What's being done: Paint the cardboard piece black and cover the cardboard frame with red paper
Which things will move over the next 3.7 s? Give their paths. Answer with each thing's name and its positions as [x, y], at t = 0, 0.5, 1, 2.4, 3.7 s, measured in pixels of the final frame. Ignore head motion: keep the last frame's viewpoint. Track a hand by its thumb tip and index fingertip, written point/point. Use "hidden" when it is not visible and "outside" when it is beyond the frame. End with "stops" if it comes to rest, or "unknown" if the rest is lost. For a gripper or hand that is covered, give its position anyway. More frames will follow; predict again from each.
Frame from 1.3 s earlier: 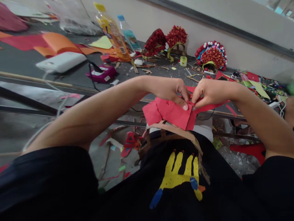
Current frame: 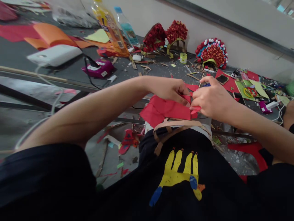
red paper sheet: [166, 110] [163, 113] [160, 116] [168, 69] [175, 94]
brown cardboard strip frame: [175, 126] [171, 129] [166, 132] [155, 34] [189, 79]
right hand: [189, 104]/[194, 111] [192, 112]/[194, 111] [191, 118]/[193, 122] [187, 79]/[185, 71] [188, 100]/[183, 101]

